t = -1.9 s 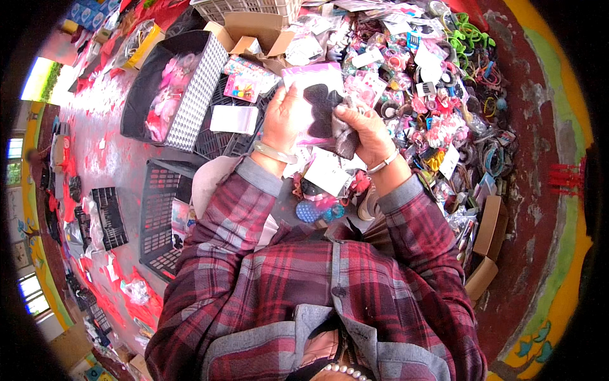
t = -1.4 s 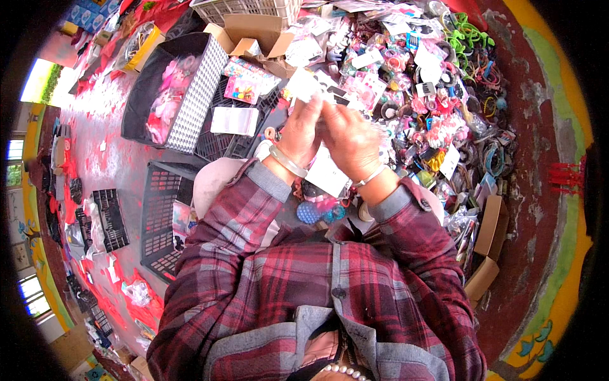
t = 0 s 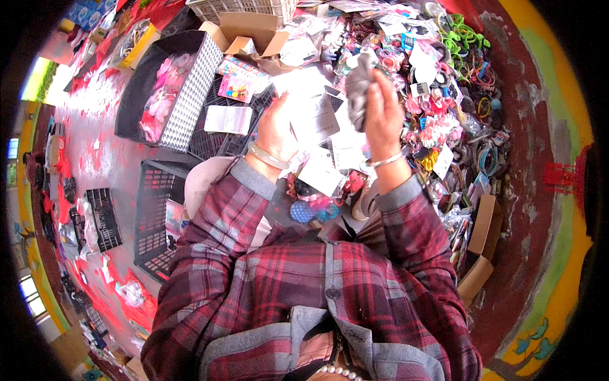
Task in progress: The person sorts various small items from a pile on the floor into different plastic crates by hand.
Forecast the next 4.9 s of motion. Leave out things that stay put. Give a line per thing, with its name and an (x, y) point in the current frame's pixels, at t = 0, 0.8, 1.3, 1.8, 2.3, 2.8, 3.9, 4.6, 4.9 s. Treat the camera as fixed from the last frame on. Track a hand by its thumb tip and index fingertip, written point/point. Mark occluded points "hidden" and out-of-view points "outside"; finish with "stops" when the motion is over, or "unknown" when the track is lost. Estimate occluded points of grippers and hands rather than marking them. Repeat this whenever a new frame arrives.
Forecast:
grey wiping cloth: (358, 91) (321, 158) hidden hidden hidden hidden hidden hidden (339, 143)
packet with black bow: (309, 107) (295, 89) (323, 97) (161, 154) (181, 248) (200, 237) hidden hidden hidden
packet with black bow: (348, 150) (348, 150) (348, 150) (348, 150) (348, 150) (348, 150) (348, 150) (348, 150) (344, 133)
left hand: (289, 90)/(310, 84) (256, 79)/(280, 66) (258, 83)/(280, 85) (148, 180)/(146, 165) (182, 259)/(179, 255) (197, 250)/(194, 252) (176, 213)/(175, 208) (281, 102)/(289, 99) (289, 99)/(296, 97)
right hand: (367, 90)/(368, 76) (318, 120)/(310, 134) (370, 105)/(358, 87) (356, 108)/(349, 87) (342, 154)/(338, 147) (353, 168)/(349, 163) (370, 149)/(366, 145) (334, 160)/(344, 159) (353, 149)/(355, 152)

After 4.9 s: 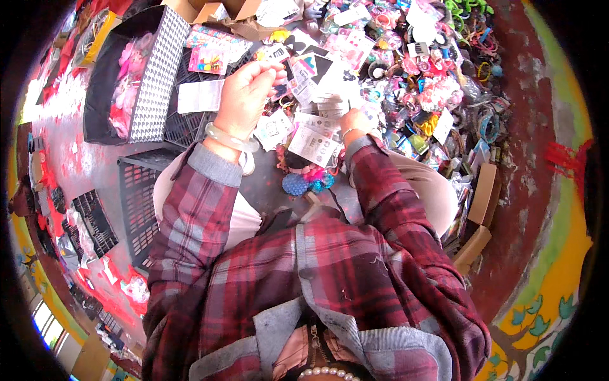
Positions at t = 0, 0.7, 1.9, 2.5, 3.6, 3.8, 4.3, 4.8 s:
grey wiping cloth: (331, 108) (351, 119) (352, 51) (351, 66) (323, 69) (297, 63) (363, 52) (334, 73)
packet with black bow: (337, 97) (274, 78) (288, 78) (314, 104) (282, 65) (265, 71) (273, 58) (263, 54)
left hand: (271, 70)/(280, 66) (252, 58)/(281, 45) (259, 51)/(287, 46) (292, 75)/(316, 68) (255, 39)/(287, 24) (257, 49)/(294, 37) (254, 46)/(284, 37) (226, 39)/(261, 24)
right hand: (347, 114)/(350, 117) (347, 72)/(334, 83) (354, 51)/(359, 28) (350, 43)/(346, 39) (331, 54)/(341, 16) (284, 89)/(283, 51) (368, 38)/(373, 24) (343, 62)/(335, 50)

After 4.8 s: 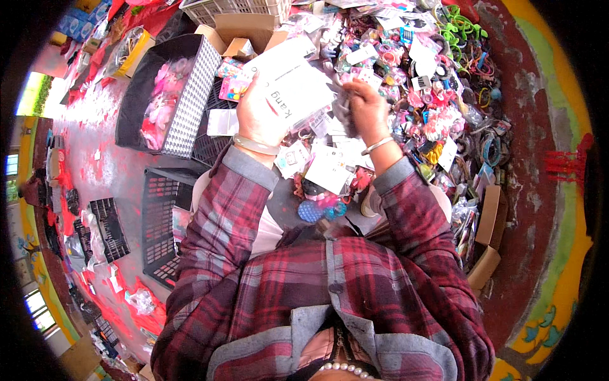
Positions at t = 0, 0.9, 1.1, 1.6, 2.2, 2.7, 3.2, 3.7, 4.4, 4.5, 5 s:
grey wiping cloth: (344, 105) (349, 138) (360, 139) (356, 169) (353, 173) (370, 170) hidden hidden (360, 160) (355, 160) (368, 147)
packet with black bow: (290, 86) (261, 94) (144, 182) (203, 264) (219, 253) (211, 264) hidden hidden hidden hidden hidden
packet with red-lettered black patch: (327, 171) (327, 171) (327, 171) (327, 171) (327, 171) (327, 171) (327, 171) (326, 161) (306, 110) (304, 108) (322, 124)
left hand: (261, 73)/(287, 63) (252, 108)/(254, 105) (154, 178)/(153, 172) (200, 263)/(199, 260) (227, 259)/(225, 257) (201, 241)/(200, 240) (237, 102)/(257, 90) (284, 100)/(294, 101) (286, 92)/(304, 84) (286, 95)/(302, 86) (309, 112)/(319, 95)
right hand: (351, 95)/(344, 85) (341, 102)/(332, 108) (350, 110)/(341, 110) (342, 142)/(339, 144) (337, 145)/(335, 148) (361, 139)/(358, 144) (325, 194)/(332, 166) (334, 180)/(336, 170) (338, 135)/(332, 135) (338, 133)/(330, 132) (343, 120)/(340, 120)

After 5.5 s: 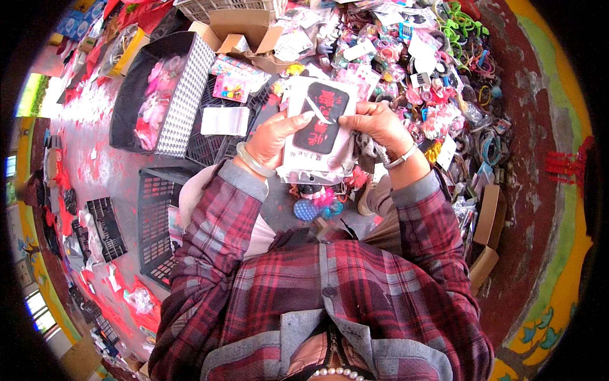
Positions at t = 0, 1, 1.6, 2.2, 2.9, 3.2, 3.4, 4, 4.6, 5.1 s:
grey wiping cloth: (369, 150) (322, 87) (307, 106) (344, 82) (306, 110) (349, 98) (348, 94) (298, 143) (315, 79) (335, 107)
packet with red-lettered black patch: (319, 126) (319, 137) (315, 156) (308, 116) (293, 111) (306, 110) (295, 96) (296, 93) (307, 130) (321, 128)
left hand: (306, 112)/(318, 106) (309, 111)/(328, 106) (330, 150)/(345, 133) (293, 97)/(316, 89) (274, 88)/(304, 80) (274, 87)/(304, 81) (263, 83)/(292, 74) (271, 86)/(299, 81) (305, 117)/(321, 97) (314, 144)/(332, 103)
right hand: (344, 117)/(338, 114) (330, 87)/(331, 72) (318, 104)/(311, 94) (353, 74)/(353, 58) (310, 110)/(304, 84) (353, 77)/(344, 69) (359, 74)/(340, 72) (291, 134)/(287, 103) (301, 125)/(288, 98) (332, 85)/(338, 77)

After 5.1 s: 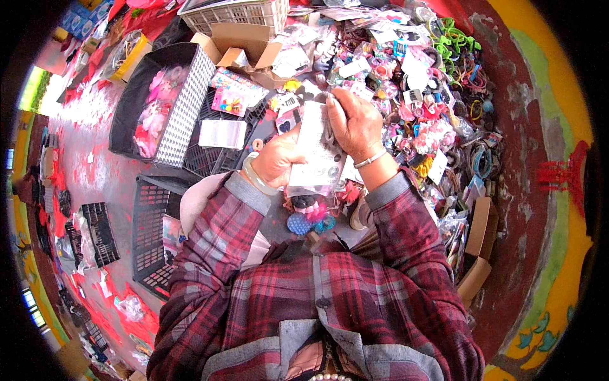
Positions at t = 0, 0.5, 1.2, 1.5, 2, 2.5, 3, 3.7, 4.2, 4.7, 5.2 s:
grey wiping cloth: (330, 124) (353, 99) (308, 123) (306, 123) (336, 112) (321, 125) (326, 129) (349, 125) (361, 113) (352, 122) (335, 137)
packet with red-lettered black patch: (317, 143) (309, 133) (291, 113) (294, 132) (291, 116) (298, 127) (299, 127) (297, 118) (283, 102) (299, 110) (312, 134)
left hand: (309, 158)/(327, 120) (299, 145)/(317, 107) (243, 98)/(282, 89) (283, 110)/(306, 100) (284, 112)/(289, 94) (285, 100)/(291, 93) (289, 107)/(295, 109) (267, 97)/(274, 95) (241, 92)/(254, 87) (261, 100)/(271, 97) (311, 134)/(311, 123)
right hand: (328, 102)/(334, 95) (363, 88)/(364, 74) (283, 158)/(271, 130) (303, 117)/(304, 90) (351, 84)/(331, 80) (315, 112)/(313, 105) (321, 121)/(322, 106) (342, 114)/(339, 104) (373, 85)/(357, 83) (349, 101)/(345, 90) (332, 130)/(325, 119)

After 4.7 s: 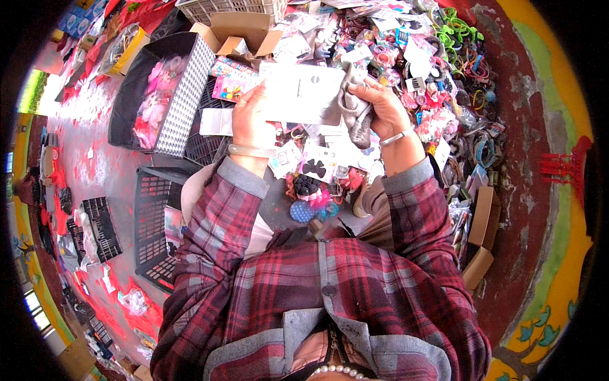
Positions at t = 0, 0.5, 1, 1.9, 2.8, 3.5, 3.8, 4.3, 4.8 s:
grey wiping cloth: (356, 107) (339, 122) (347, 126) (344, 123) (376, 90) (341, 93) (351, 112) (348, 102) (345, 90)
packet with red-lettered black patch: (302, 94) (315, 119) (313, 129) (303, 130) (296, 126) (313, 121) (296, 105) (292, 91) (300, 105)
left hand: (262, 85)/(272, 82) (314, 119)/(314, 108) (311, 119)/(307, 120) (302, 111)/(303, 118) (274, 89)/(287, 84) (281, 87)/(306, 84) (250, 77)/(282, 68) (290, 83)/(298, 77) (295, 109)/(302, 83)
right hand: (353, 86)/(347, 75) (335, 115)/(328, 103) (343, 117)/(339, 105) (337, 107)/(331, 94) (402, 71)/(394, 59) (346, 96)/(333, 71) (346, 90)/(336, 78) (315, 120)/(308, 102) (349, 89)/(358, 56)

